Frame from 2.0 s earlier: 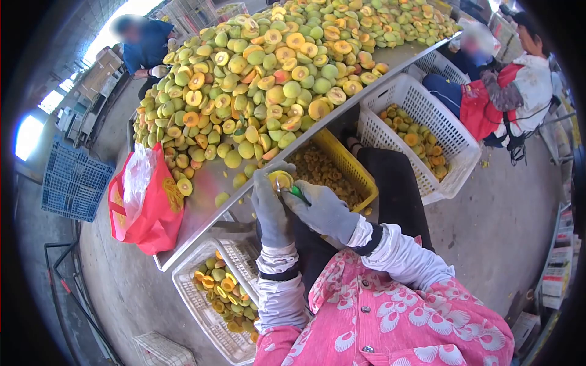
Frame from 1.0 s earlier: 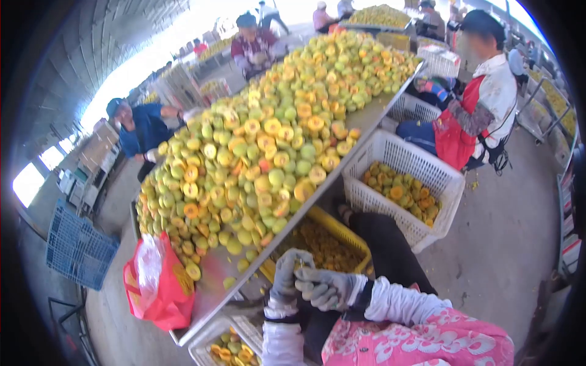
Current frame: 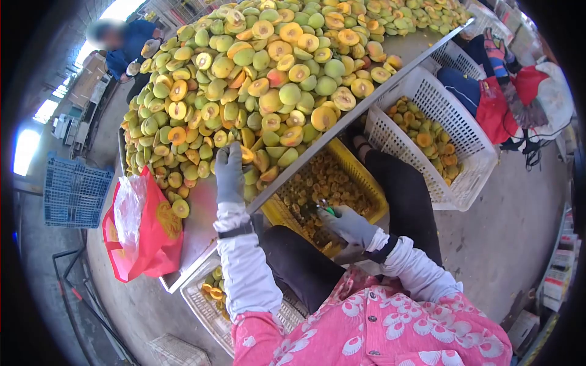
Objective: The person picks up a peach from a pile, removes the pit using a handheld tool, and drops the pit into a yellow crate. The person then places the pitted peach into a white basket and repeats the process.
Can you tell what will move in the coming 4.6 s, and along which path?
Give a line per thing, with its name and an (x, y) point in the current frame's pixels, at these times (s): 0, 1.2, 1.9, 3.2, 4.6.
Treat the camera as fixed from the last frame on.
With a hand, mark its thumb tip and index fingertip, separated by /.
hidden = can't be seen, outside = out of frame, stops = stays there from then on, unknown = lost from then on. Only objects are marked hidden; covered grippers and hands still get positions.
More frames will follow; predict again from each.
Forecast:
green-handled pitting tool: (328, 210) (297, 245) (303, 248) (339, 214) (285, 266)
orange-fleshed peach half: (244, 155) (286, 234) (301, 231) hidden hidden
yellow-green peach half: (228, 181) (228, 181) (228, 181) (216, 163) (272, 253)
left hand: (241, 147)/(241, 147) (252, 224)/(286, 208) (275, 219)/(311, 215) (235, 180)/(227, 162) (242, 249)/(267, 236)
right hand: (320, 212)/(324, 225) (286, 255)/(296, 261) (308, 246)/(320, 274) (332, 220)/(337, 217) (277, 275)/(286, 262)

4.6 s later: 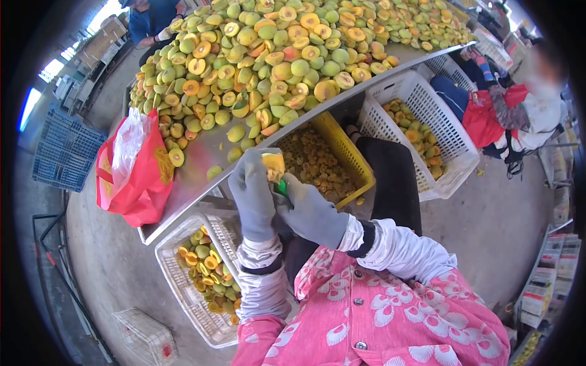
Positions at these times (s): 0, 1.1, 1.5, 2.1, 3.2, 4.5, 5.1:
green-handled pitting tool: (280, 186) (287, 177) (302, 170) (319, 178) (291, 167) (288, 181) (301, 172)
yellow-green peach half: (272, 166) (286, 166) (278, 173) (195, 232) hidden hidden hidden
yellow-green peach half: (236, 133) (236, 133) (236, 133) (236, 133) (273, 156) (288, 169) (274, 194)
peach pit with yellow flesh: (273, 172) (285, 169) (294, 160) hidden hidden hidden hidden
left hand: (247, 152)/(269, 153) (269, 147)/(295, 156) (265, 158)/(279, 157) (197, 225)/(191, 221) (249, 144)/(280, 139) (266, 152)/(299, 156) (264, 186)/(265, 184)
right hand: (271, 192)/(281, 184) (287, 183)/(297, 204) (296, 174)/(302, 170) (315, 180)/(323, 181) (285, 171)/(291, 165) (289, 188)/(300, 209) (306, 179)/(310, 176)

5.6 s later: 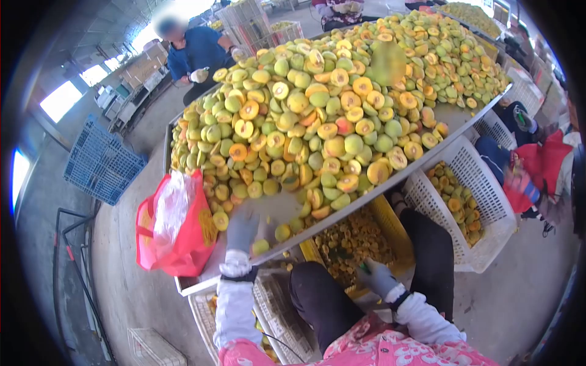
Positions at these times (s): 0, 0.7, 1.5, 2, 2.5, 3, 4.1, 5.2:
green-handled pitting tool: (364, 267) (375, 257) (344, 276) (339, 273) (338, 280) (350, 295) (368, 272) (374, 268)
orange-fleshed peach half: hidden hidden (329, 260) (324, 266) (330, 266) (351, 283) (338, 269) hidden
left hand: (257, 212)/(251, 203) (268, 174)/(267, 171) (309, 246)/(329, 237) (310, 261)/(316, 246) (308, 244)/(336, 251) (348, 255)/(366, 271) (320, 256)/(340, 250) (254, 180)/(247, 171)
right hand: (358, 269)/(364, 266) (369, 259)/(372, 256) (340, 284)/(350, 277) (333, 281)/(342, 274) (329, 290)/(332, 299) (349, 299)/(357, 316) (355, 285)/(358, 272) (368, 271)/(372, 269)

